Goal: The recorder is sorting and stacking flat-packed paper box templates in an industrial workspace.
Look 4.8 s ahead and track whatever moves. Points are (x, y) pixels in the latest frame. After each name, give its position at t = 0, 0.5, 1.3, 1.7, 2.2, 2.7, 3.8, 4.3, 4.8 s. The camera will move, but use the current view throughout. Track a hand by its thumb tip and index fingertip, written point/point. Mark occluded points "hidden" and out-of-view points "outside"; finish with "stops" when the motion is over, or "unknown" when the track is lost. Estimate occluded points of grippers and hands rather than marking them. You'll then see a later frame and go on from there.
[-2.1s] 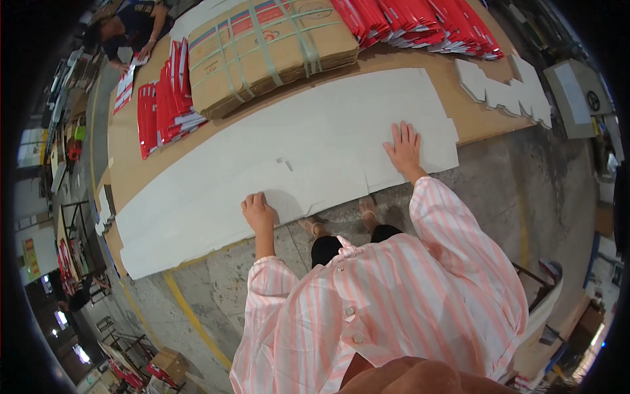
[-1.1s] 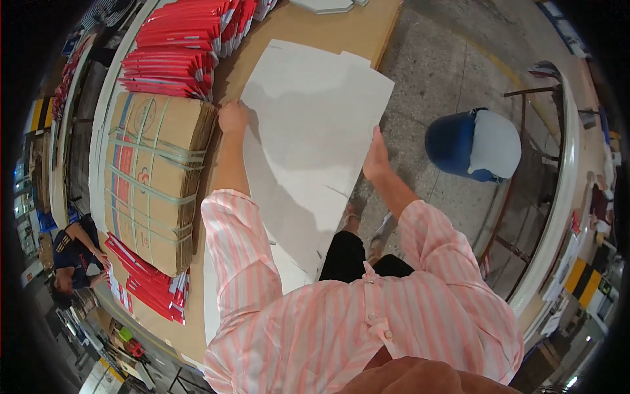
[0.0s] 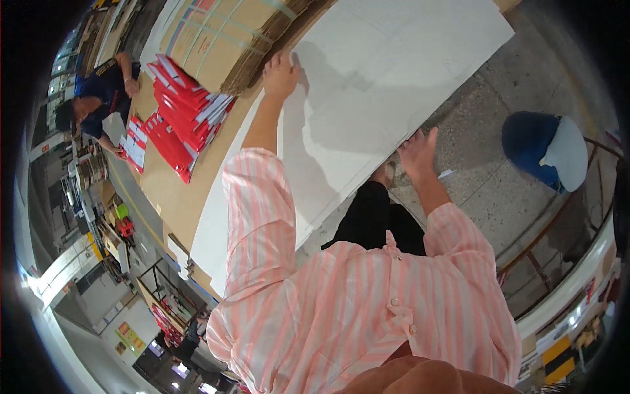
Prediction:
fanned-out row of white box templates: (330, 123) (332, 116) (332, 130) (317, 138) (310, 142) (312, 144) (289, 176) (282, 182) (284, 178)
left hand: (295, 62)/(289, 54) (315, 122)/(313, 125) (296, 131)/(299, 130) (296, 153)/(294, 152) (289, 156)/(288, 155) (287, 168)/(288, 164) (257, 211)/(260, 201) (243, 233)/(246, 230) (243, 237)/(245, 233)
right hand: (433, 127)/(405, 119) (420, 123)/(400, 110) (421, 139)/(404, 130) (395, 155)/(374, 139) (391, 156)/(371, 141) (379, 167)/(359, 152) (321, 251)/(326, 246) (301, 267)/(300, 260) (303, 279)/(299, 270)

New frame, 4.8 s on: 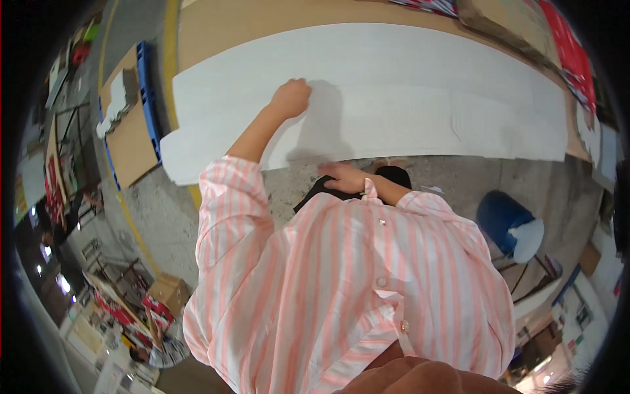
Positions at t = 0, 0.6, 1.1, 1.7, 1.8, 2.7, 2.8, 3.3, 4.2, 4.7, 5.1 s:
fanned-out row of white box templates: (404, 91) (421, 93) (427, 96) (435, 96) (434, 96) (505, 101) stops
left hand: (303, 97)/(304, 96) (384, 86)/(386, 84) (388, 91)/(385, 89) (379, 89)/(376, 85) (379, 88)/(376, 85) (462, 124)/(472, 120) (459, 123)/(469, 119) (453, 123)/(466, 119) (451, 122)/(463, 120) (447, 115)/(455, 113) (490, 118)/(496, 120)
right hand: (330, 192)/(322, 180) (427, 154)/(424, 147) (446, 143)/(462, 133) (436, 139)/(455, 131) unknown

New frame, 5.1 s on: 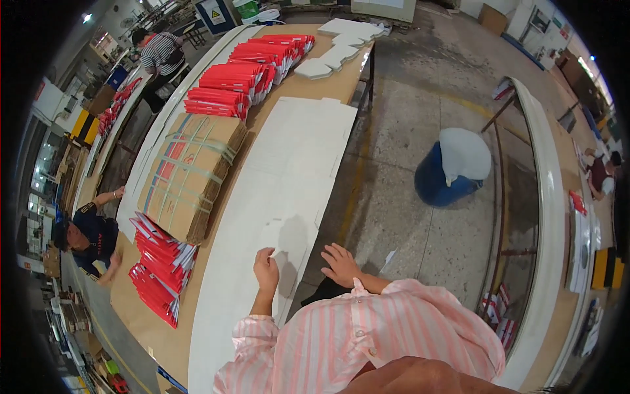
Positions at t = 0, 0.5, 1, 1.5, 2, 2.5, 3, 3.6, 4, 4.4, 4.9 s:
stack of white die-cut box templates: (341, 50) (341, 50) (341, 50) (341, 50) (349, 47) (357, 30) (366, 17) (357, 23) (358, 29) (354, 36) (349, 21)
left hand: (269, 259)/(273, 251) (334, 158)/(336, 154) (345, 101)/(343, 97) (292, 103)/(293, 107) (311, 97)/(313, 103) (343, 62)/(335, 65) (367, 9)/(360, 6) (336, 72)/(333, 79) (329, 81)/(328, 86) (330, 51)/(323, 57) (323, 28)/(321, 34)
right hand: (324, 271)/(324, 253) (386, 200)/(384, 197) (420, 135)/(419, 136) (385, 46)/(385, 50) (382, 41)/(381, 44) (376, 30)/(374, 32) (373, 29)/(371, 31) (361, 12)/(364, 12) (373, 20)/(371, 22) (377, 25)/(378, 29) (378, 23)/(375, 26)

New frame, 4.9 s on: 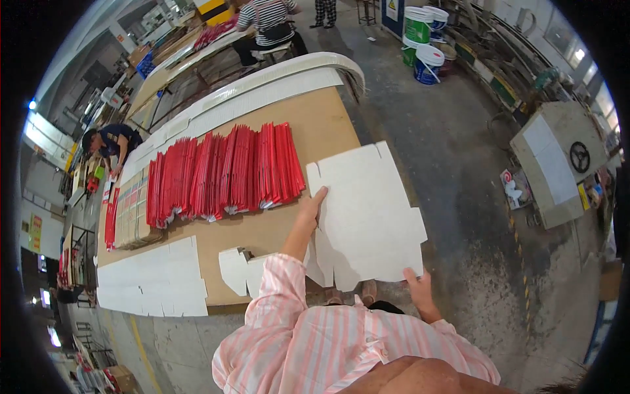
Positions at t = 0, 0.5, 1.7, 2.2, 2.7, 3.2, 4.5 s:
stack of white die-cut box templates: (330, 236) (302, 244) (313, 249) (313, 246) (311, 244) (299, 245) (186, 336)
left hand: (323, 189)/(323, 189) (337, 231)/(320, 211) (285, 249)/(266, 234) (284, 232)/(289, 218) (288, 252)/(277, 241) (291, 257)/(276, 248) (188, 339)/(185, 335)
right hand: (405, 270)/(406, 261) (410, 207)/(413, 186) (422, 233)/(429, 221) (441, 221)/(436, 215) (445, 206)/(441, 199) (445, 204)/(438, 195) (270, 289)/(282, 283)

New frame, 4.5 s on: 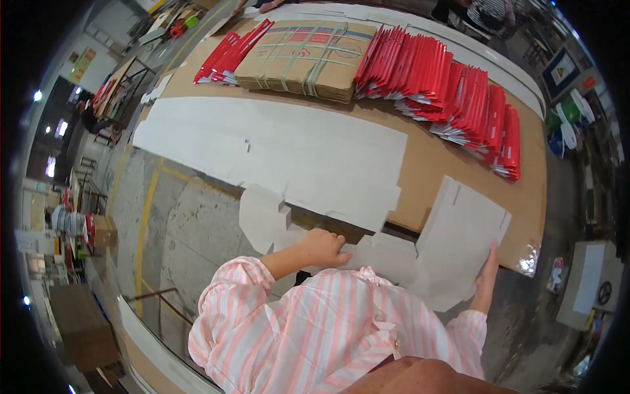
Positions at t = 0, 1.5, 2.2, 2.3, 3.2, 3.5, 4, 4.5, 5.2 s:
stack of white die-cut box templates: (394, 258) (325, 186) (303, 180) (294, 181) (311, 163) (297, 182) (316, 180) (348, 185) (303, 170)
left hand: (348, 255)/(333, 246) (291, 171)/(285, 174) (303, 167)/(301, 166) (304, 169)/(307, 166) (220, 164)/(229, 161) (227, 164)/(234, 163) (249, 147)/(243, 139) (325, 153)/(307, 137) (239, 146)/(238, 141)
right hand: (495, 243)/(486, 241) (417, 161)/(424, 172) (258, 133)/(266, 127) (246, 139)/(252, 139) (243, 145)/(249, 143) (282, 145)/(289, 136) (375, 184)/(394, 173) (377, 182)/(397, 172) unknown

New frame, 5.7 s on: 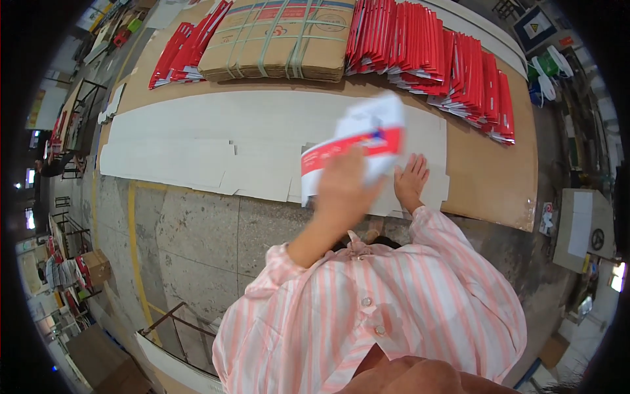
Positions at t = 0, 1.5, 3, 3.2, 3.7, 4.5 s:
stack of white die-cut box templates: (369, 148) (328, 178) (400, 160) (347, 173) (340, 174) (354, 174)
left hand: (375, 180)/(362, 155) (217, 184)/(227, 169) (391, 183)/(385, 163) (301, 174)/(293, 163) (248, 171)/(246, 170) (294, 170)/(290, 164)
right hand: (398, 168)/(415, 155) (417, 170)/(431, 158) unknown

